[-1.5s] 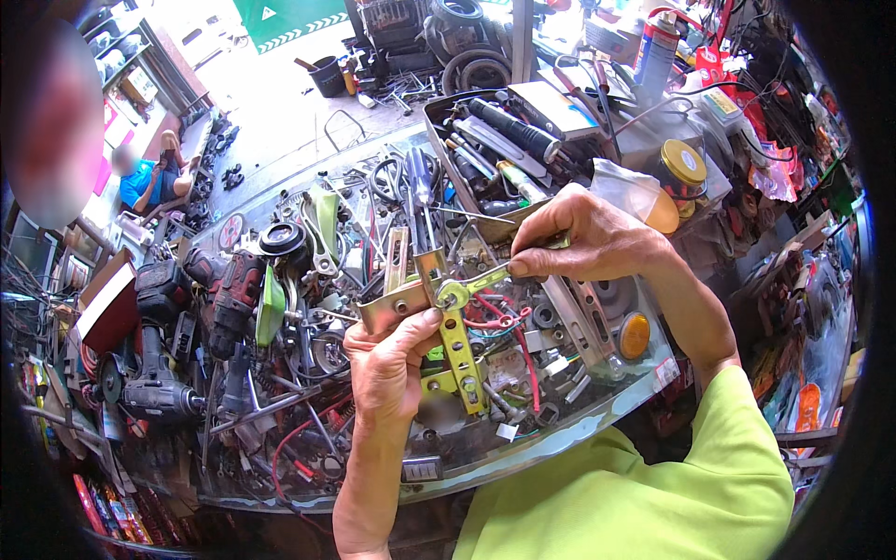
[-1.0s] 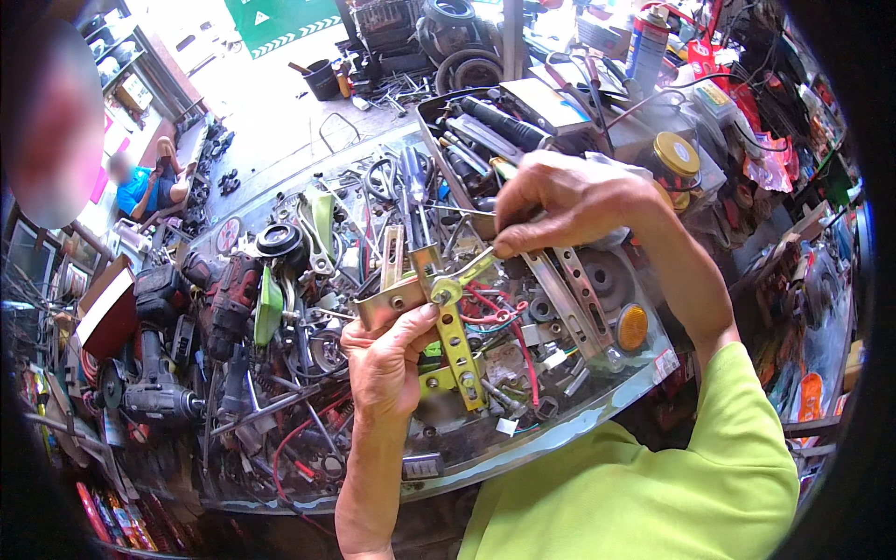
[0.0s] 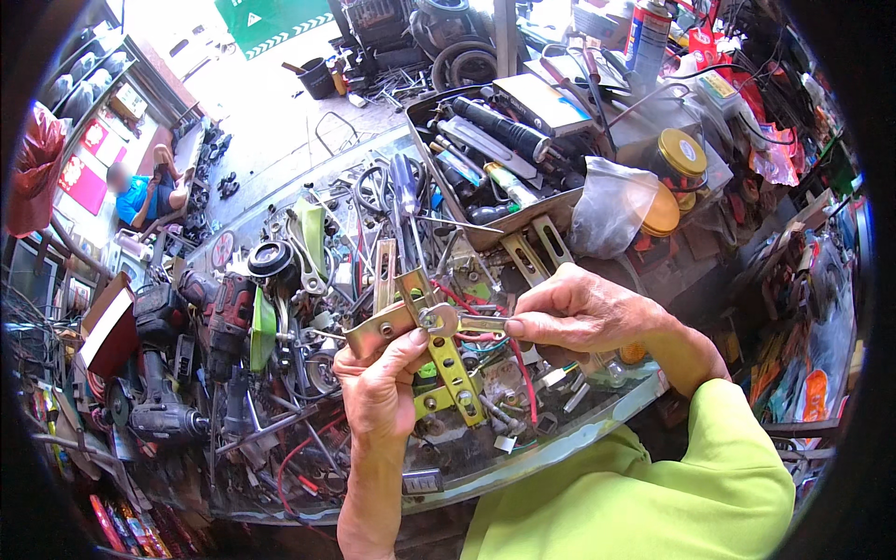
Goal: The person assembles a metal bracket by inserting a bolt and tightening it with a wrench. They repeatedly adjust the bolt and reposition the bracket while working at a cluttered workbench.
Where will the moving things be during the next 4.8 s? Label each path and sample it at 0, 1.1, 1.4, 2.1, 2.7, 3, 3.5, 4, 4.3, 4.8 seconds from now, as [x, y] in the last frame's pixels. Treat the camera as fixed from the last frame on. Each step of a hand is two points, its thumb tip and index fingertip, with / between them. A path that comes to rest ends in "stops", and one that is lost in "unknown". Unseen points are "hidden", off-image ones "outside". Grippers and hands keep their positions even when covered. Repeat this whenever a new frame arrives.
silver open-ended wrench: [507, 325] [511, 317] [507, 300] [502, 303] [522, 325] [501, 305] [499, 299] [483, 363] [492, 343] [513, 307]
right hand: [512, 331]/[522, 349] [514, 316]/[531, 342] [510, 301]/[546, 313] [498, 311]/[532, 309] [518, 334]/[536, 341] [501, 314]/[533, 304] [501, 307]/[530, 290] [468, 358]/[489, 379] [486, 348]/[498, 373] [510, 320]/[520, 321]

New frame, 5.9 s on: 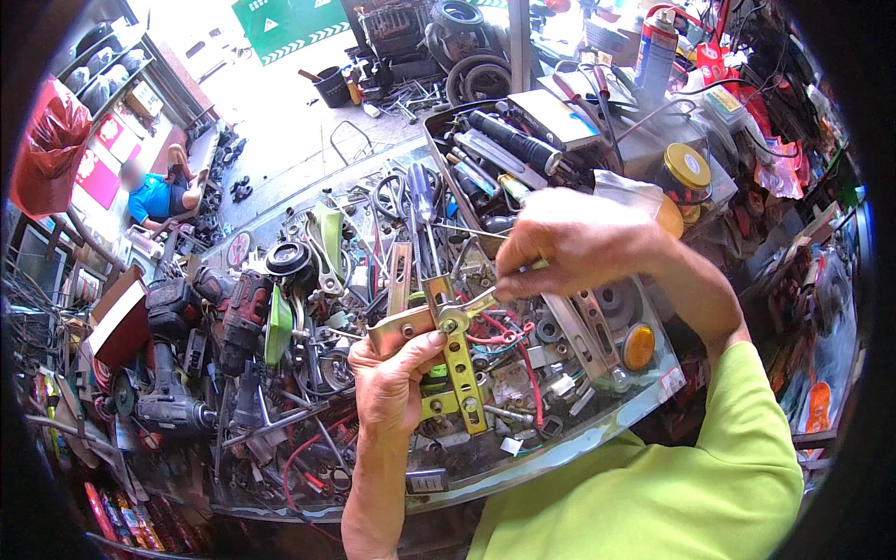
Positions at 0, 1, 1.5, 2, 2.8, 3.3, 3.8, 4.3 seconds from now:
brass-colored metal bracket assembly: [452, 353] [429, 314] [357, 304] [389, 325] [423, 328] [414, 329] [439, 331] [445, 333]
silver open-ended wrench: [504, 288] [470, 337] [419, 362] [437, 330] [483, 281] [466, 362] [510, 303] [512, 291]
left hand: [436, 337]/[430, 310] [411, 298]/[397, 265] [360, 289]/[325, 246] [353, 307]/[330, 277] [395, 321]/[377, 279] [394, 313]/[372, 277] [415, 319]/[400, 282] [424, 322]/[410, 286]
right hand: [508, 294]/[522, 281] [461, 323]/[461, 367] [416, 324]/[403, 388] [434, 333]/[435, 357] [480, 286]/[503, 277] [456, 355]/[470, 387] [499, 309]/[525, 310] [509, 294]/[532, 283]

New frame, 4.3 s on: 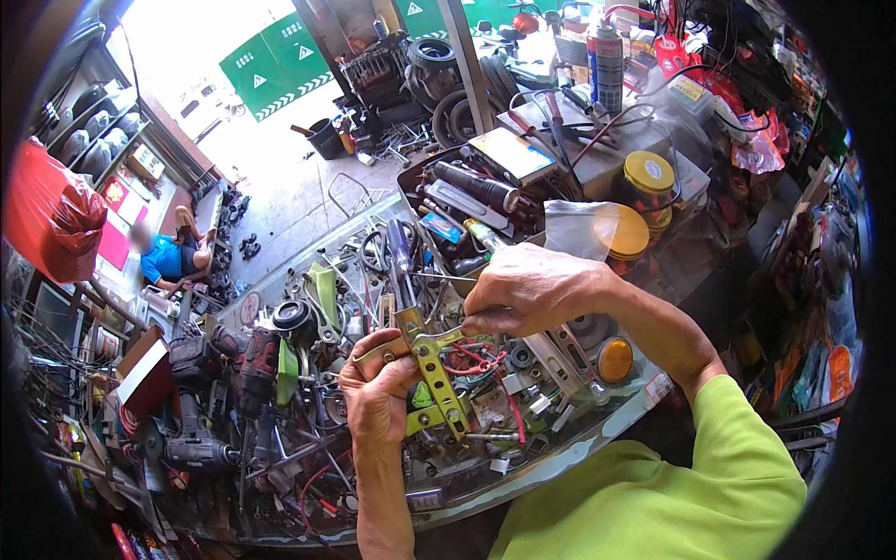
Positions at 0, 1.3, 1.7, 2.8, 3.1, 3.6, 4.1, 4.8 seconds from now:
brass-colored metal bracket assembly: [426, 368] [427, 370] [420, 360] [423, 355] [416, 352] [415, 346] [459, 414] [442, 367]
silver open-ended wrench: [476, 326] [461, 390] [446, 404] [423, 412] [411, 407] [410, 406] [380, 418] [364, 256]
left hand: [406, 360]/[391, 331] [411, 359]/[394, 330] [412, 358]/[394, 331] [419, 358]/[402, 335] [414, 356]/[399, 335] [418, 357]/[402, 332] [395, 371]/[400, 344] [427, 358]/[411, 333]
right hand: [471, 329]/[496, 316] [451, 378]/[474, 404] [444, 396]/[435, 418] [424, 404]/[398, 420] [403, 414]/[401, 438] [441, 414]/[442, 401] [393, 401]/[383, 380] [350, 273]/[359, 271]

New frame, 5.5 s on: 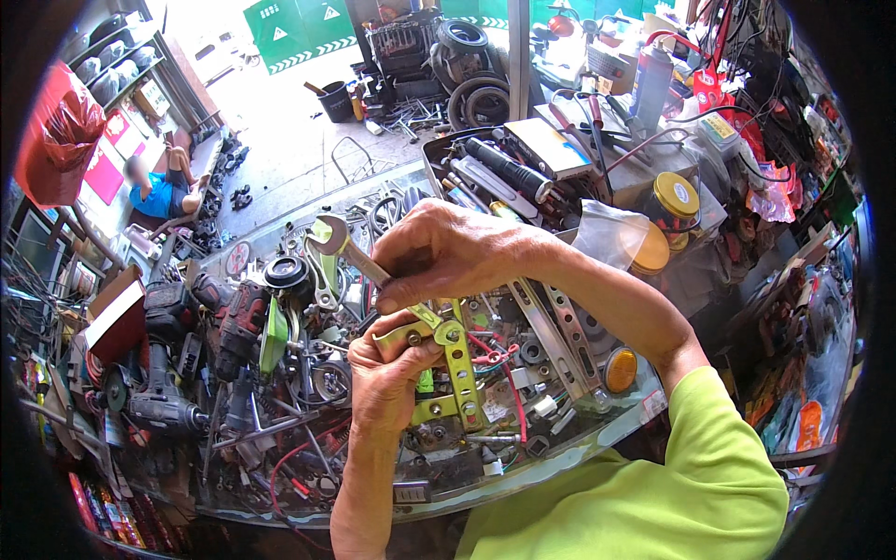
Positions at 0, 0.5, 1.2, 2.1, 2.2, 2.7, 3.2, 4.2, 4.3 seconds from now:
brass-colored metal bracket assembly: [452, 357] [452, 359] [429, 340] [444, 362] [446, 362] [438, 356] [429, 345] [445, 361] [443, 360]
silver open-ended wrench: [386, 283] [456, 257] [478, 375] [478, 255] [478, 255] [486, 266] [490, 322] [492, 260] [492, 259]
left hand: [432, 344]/[417, 313] [431, 348]/[421, 315] [402, 333]/[388, 300] [424, 345]/[415, 312] [425, 347]/[416, 312] [417, 343]/[408, 310] [402, 334]/[390, 301] [424, 346]/[416, 311] [424, 346]/[416, 311]
right hand: [390, 306]/[404, 296] [441, 270]/[439, 262] [472, 383]/[451, 361] [455, 294]/[450, 292] [454, 292]/[449, 290] [460, 284]/[456, 290] [463, 310]/[461, 316] [457, 295]/[453, 290] [458, 292]/[454, 288]

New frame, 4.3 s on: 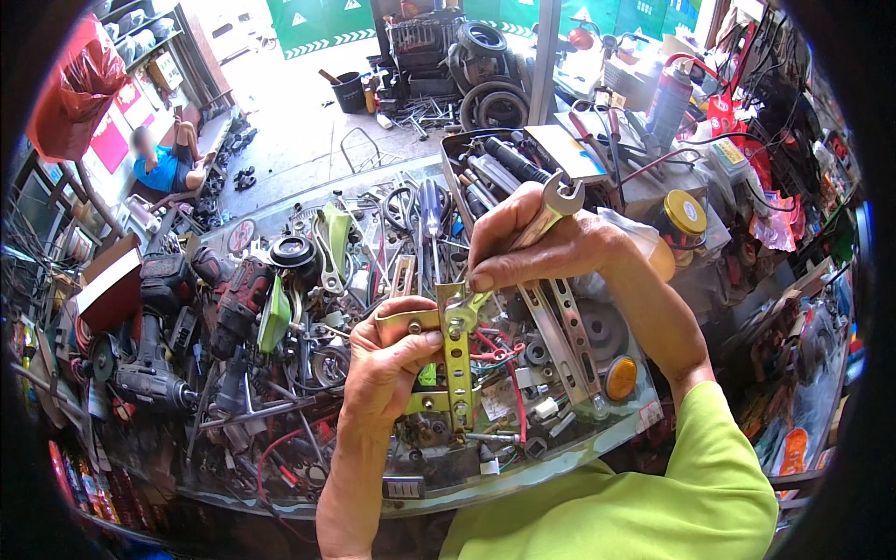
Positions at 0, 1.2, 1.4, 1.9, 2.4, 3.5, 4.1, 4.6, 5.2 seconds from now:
brass-colored metal bracket assembly: [451, 353] [448, 350] [451, 350] [453, 349] [451, 345] [462, 388] [460, 354] [452, 350] [445, 347]
silver open-ended wrench: [512, 253] [524, 305] [530, 325] [554, 341] [525, 372] [432, 354] [495, 237] [510, 252] [523, 288]
right hand: [477, 284]/[471, 280] [489, 306]/[483, 309] [496, 321]/[488, 314] [508, 355]/[502, 329] [517, 383]/[493, 347] [441, 345]/[436, 326] [473, 246]/[473, 272] [495, 255]/[481, 278] [497, 306]/[521, 272]

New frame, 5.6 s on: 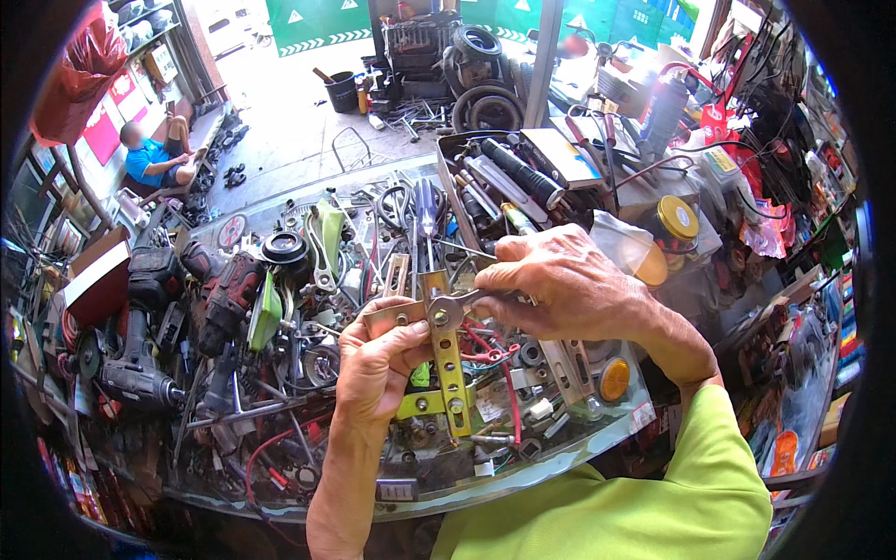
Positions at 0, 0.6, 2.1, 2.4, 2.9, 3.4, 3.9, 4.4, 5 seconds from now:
brass-colored metal bracket assembly: [441, 347] [443, 339] [440, 349] [442, 348] [442, 348] [442, 346] [444, 348] [410, 305] [321, 318]
silver open-ended wrench: [504, 294] [489, 319] [514, 290] [513, 288] [512, 290] [514, 293] [520, 308] [534, 271] [462, 318]
left hand: [417, 328]/[411, 299] [417, 321]/[405, 294] [418, 328]/[408, 304] [421, 328]/[409, 304] [423, 332]/[412, 304] [425, 331]/[411, 305] [429, 337]/[412, 307] [371, 276]/[334, 266] [283, 292]/[263, 278]
right hand: [488, 313]/[488, 286] [473, 330]/[487, 328] [538, 272]/[533, 271] [540, 266]/[534, 267] [530, 275]/[530, 276] [527, 285]/[528, 285] [534, 304]/[547, 308] [552, 289]/[587, 274] [474, 334]/[531, 308]

